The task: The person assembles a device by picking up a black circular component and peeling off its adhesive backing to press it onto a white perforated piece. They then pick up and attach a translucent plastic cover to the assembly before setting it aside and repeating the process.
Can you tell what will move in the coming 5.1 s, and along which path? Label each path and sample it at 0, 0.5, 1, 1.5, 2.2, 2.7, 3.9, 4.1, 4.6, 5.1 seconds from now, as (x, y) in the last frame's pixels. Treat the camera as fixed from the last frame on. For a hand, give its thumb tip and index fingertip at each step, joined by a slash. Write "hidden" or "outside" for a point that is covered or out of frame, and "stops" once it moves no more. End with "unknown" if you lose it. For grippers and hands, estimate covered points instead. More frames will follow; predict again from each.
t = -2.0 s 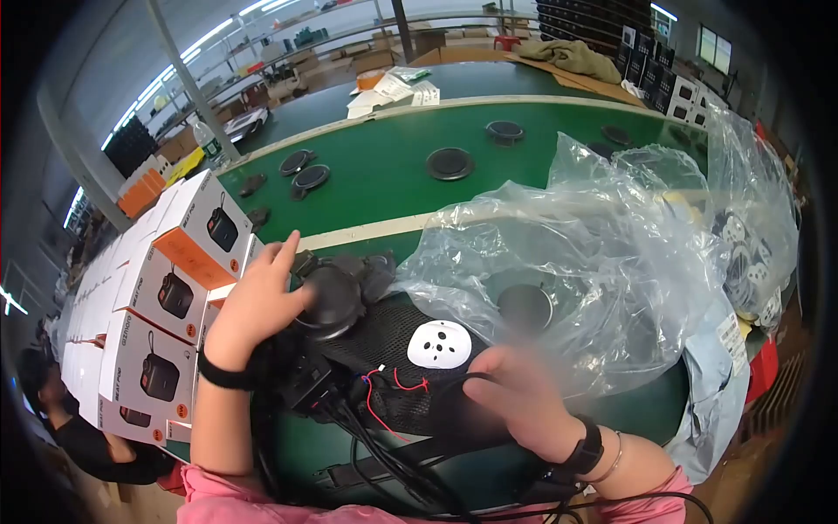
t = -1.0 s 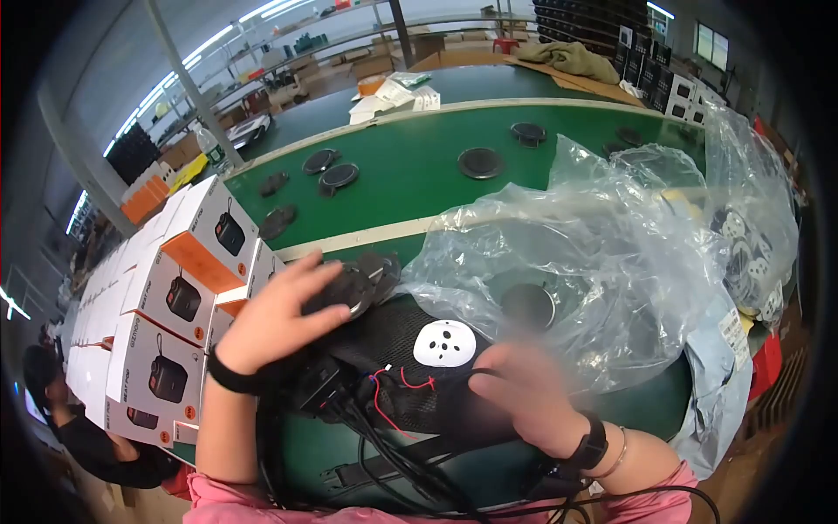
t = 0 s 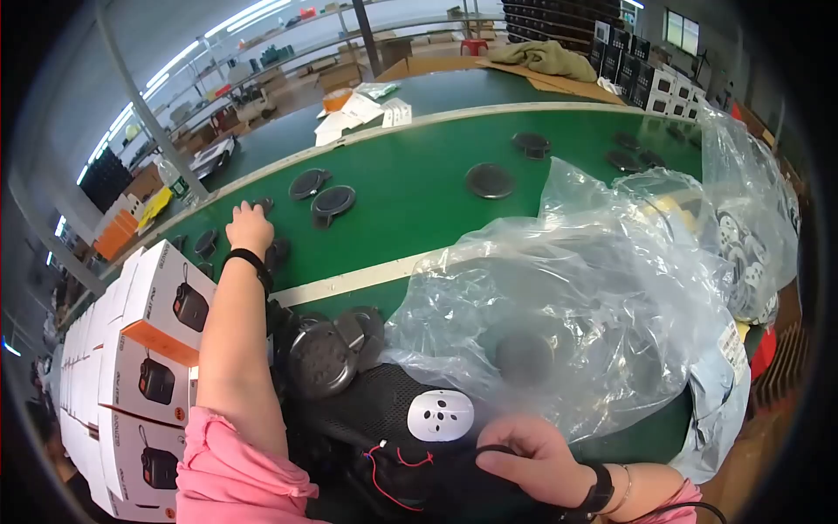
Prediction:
translucent cover with black pad: (262, 207) (272, 202) (266, 197) (293, 213) (292, 279) (304, 403) (334, 442) (387, 488) (429, 501) (343, 420)
translucent round plastic cover: (278, 252) (278, 252) (278, 252) (278, 252) (306, 317) (339, 380) (334, 387) stops
black circular pad: (484, 474) (484, 466) (484, 466) (483, 472) (476, 472) (473, 482) (472, 495) (479, 505) (496, 503) (472, 495)
left hand: (264, 221)/(257, 210) (278, 223)/(273, 201) (290, 216)/(287, 219) (292, 224)/(295, 216) (348, 249)/(358, 230) (305, 402)/(303, 368) (299, 432)/(307, 431) (343, 472)/(339, 464) (390, 489)/(408, 435) (288, 412)/(305, 369)
right hand: (483, 463)/(481, 450) (484, 459)/(483, 447) (483, 458)/(482, 449) (482, 464)/(478, 450) (478, 466)/(475, 452) (475, 465)/(471, 456) (486, 479)/(480, 466) (499, 491)/(493, 478) (523, 489)/(520, 472) (501, 476)/(491, 461)

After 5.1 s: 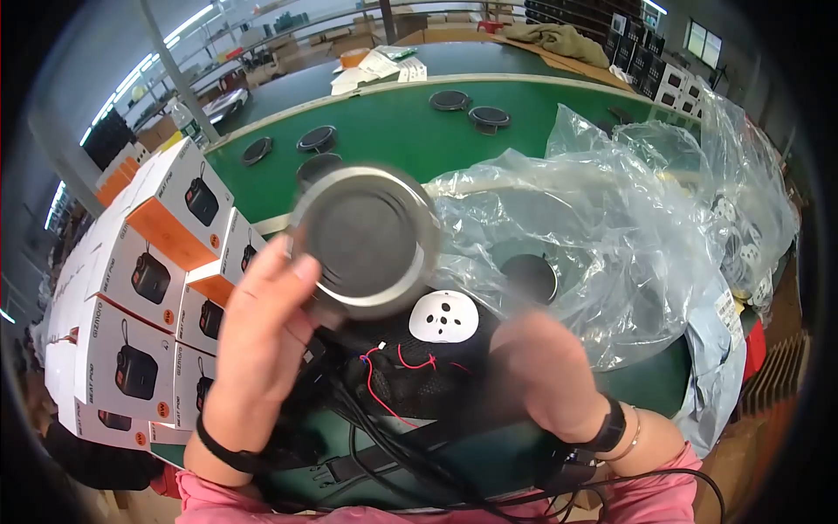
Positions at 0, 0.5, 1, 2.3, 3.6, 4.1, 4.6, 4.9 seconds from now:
translucent cover with black pad: (364, 242) (300, 114) (288, 131) (295, 129) stops
translucent round plastic cover: (340, 274) (340, 274) (340, 274) (390, 377) (441, 361) (437, 420) (448, 425) (451, 430)
black circular pad: (487, 386) (499, 382) (497, 382) (489, 385) (462, 411) (443, 434) hidden hidden
left hand: (299, 255)/(322, 223) (275, 113)/(278, 117) (313, 134)/(295, 134) (311, 319)/(394, 317) (394, 379)/(406, 338) (418, 442)/(430, 390) (421, 443)/(435, 405) (437, 443)/(445, 407)
right hand: (519, 364)/(509, 340) (517, 356)/(504, 338) (507, 358)/(495, 344) (515, 362)/(503, 344) (497, 419)/(493, 382) (499, 433)/(484, 423) (506, 447)/(485, 430) (510, 451)/(489, 433)

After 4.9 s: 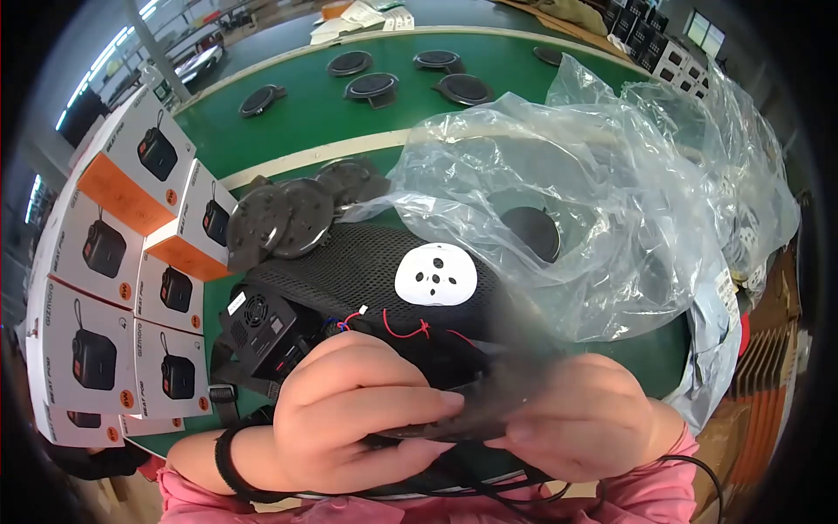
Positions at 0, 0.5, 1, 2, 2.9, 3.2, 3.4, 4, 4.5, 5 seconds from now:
translucent round plastic cover: (452, 417) (451, 411) (448, 412) (442, 405) (440, 383) (463, 369) (428, 310) (450, 405) (464, 410) (471, 414)
black circular pad: hidden hidden hidden hidden (447, 404) (462, 408) (458, 454) (450, 434) (450, 429) (449, 423)
left hand: (439, 438)/(451, 396) (426, 435)/(428, 408) (430, 438)/(429, 411) (434, 425)/(432, 400) (442, 404)/(447, 376) (412, 395)/(430, 362) (345, 311)/(396, 289) (437, 448)/(466, 386) (441, 437)/(471, 397) (445, 442)/(472, 409)
right hand: (526, 443)/(504, 426) (519, 444)/(501, 425) (515, 447)/(497, 428) (499, 434)/(488, 420) (511, 407)/(511, 390) (508, 436)/(509, 424) (522, 476)/(512, 474) (524, 425)/(513, 416) (526, 432)/(514, 423) (525, 433)/(513, 425)

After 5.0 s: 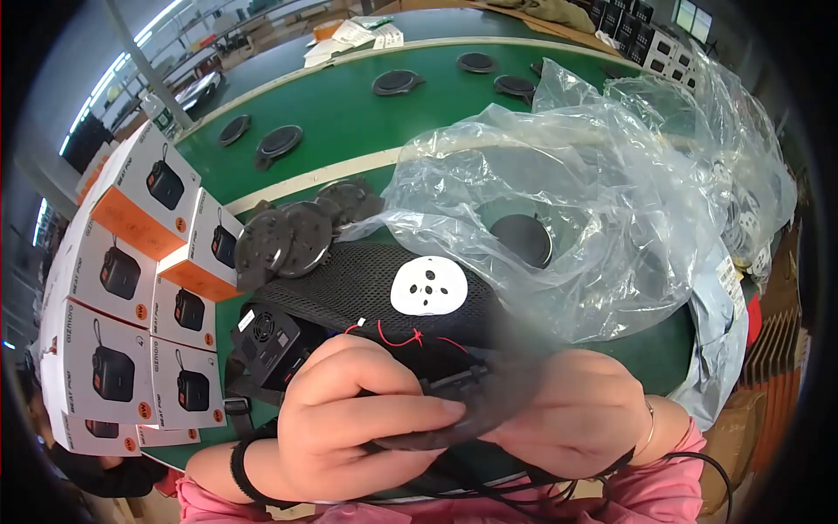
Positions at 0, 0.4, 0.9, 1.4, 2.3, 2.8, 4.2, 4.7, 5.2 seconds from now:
translucent round plastic cover: (456, 413) (425, 405) (435, 400) (431, 403) (444, 393) (439, 422) (289, 94) stops
black circular pad: (432, 423) (432, 418) (435, 409) (431, 411) (445, 399) (452, 425) (290, 90) stops
black circular pad with white backing: (520, 241) (520, 241) (520, 241) (520, 241) (520, 241) (520, 241) (536, 244) (498, 355) (471, 317)
left hand: (431, 439)/(450, 406) (416, 429)/(434, 382) (375, 383)/(428, 352) (375, 380)/(428, 354) (370, 369)/(416, 332) (382, 416)/(396, 301) (458, 482)/(512, 388) (476, 411)/(487, 378) (452, 376)/(455, 333)
right hand: (509, 431)/(491, 421) (488, 422)/(485, 403) (489, 383)/(493, 359) (483, 388)/(492, 365) (495, 345)/(482, 306) (476, 411)/(470, 314) (529, 275)/(527, 211) (485, 415)/(487, 333) (489, 376)/(480, 344)

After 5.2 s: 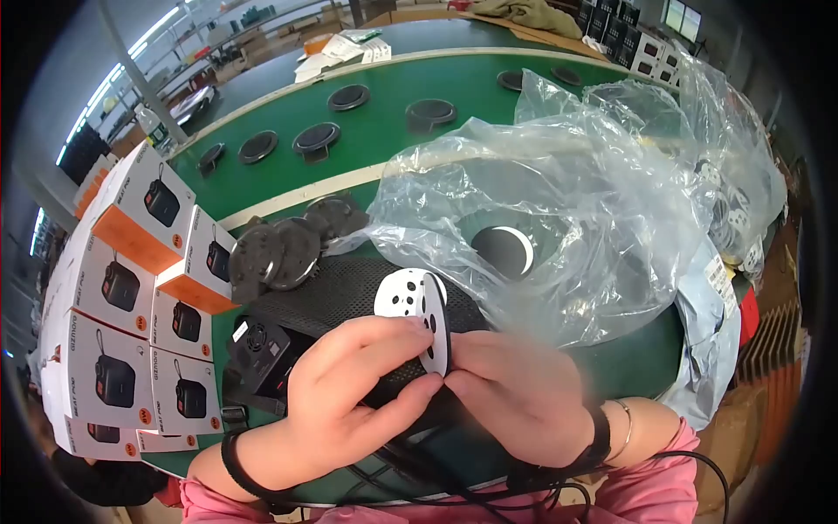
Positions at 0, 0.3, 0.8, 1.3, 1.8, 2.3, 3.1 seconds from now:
black circular pad with white backing: (435, 325) (434, 327) (435, 328) (415, 333) (417, 341) (423, 348) (422, 339)
left hand: (426, 380)/(424, 340) (424, 383)/(432, 352) (393, 369)/(403, 338) (415, 387)/(414, 362) (410, 396)/(419, 371) (414, 400)/(425, 375) (416, 395)/(432, 370)
right hand: (460, 380)/(448, 350) (460, 384)/(453, 358) (481, 325)/(478, 294) (459, 384)/(443, 351) (455, 397)/(446, 367) (456, 390)/(453, 372) (456, 397)/(458, 377)

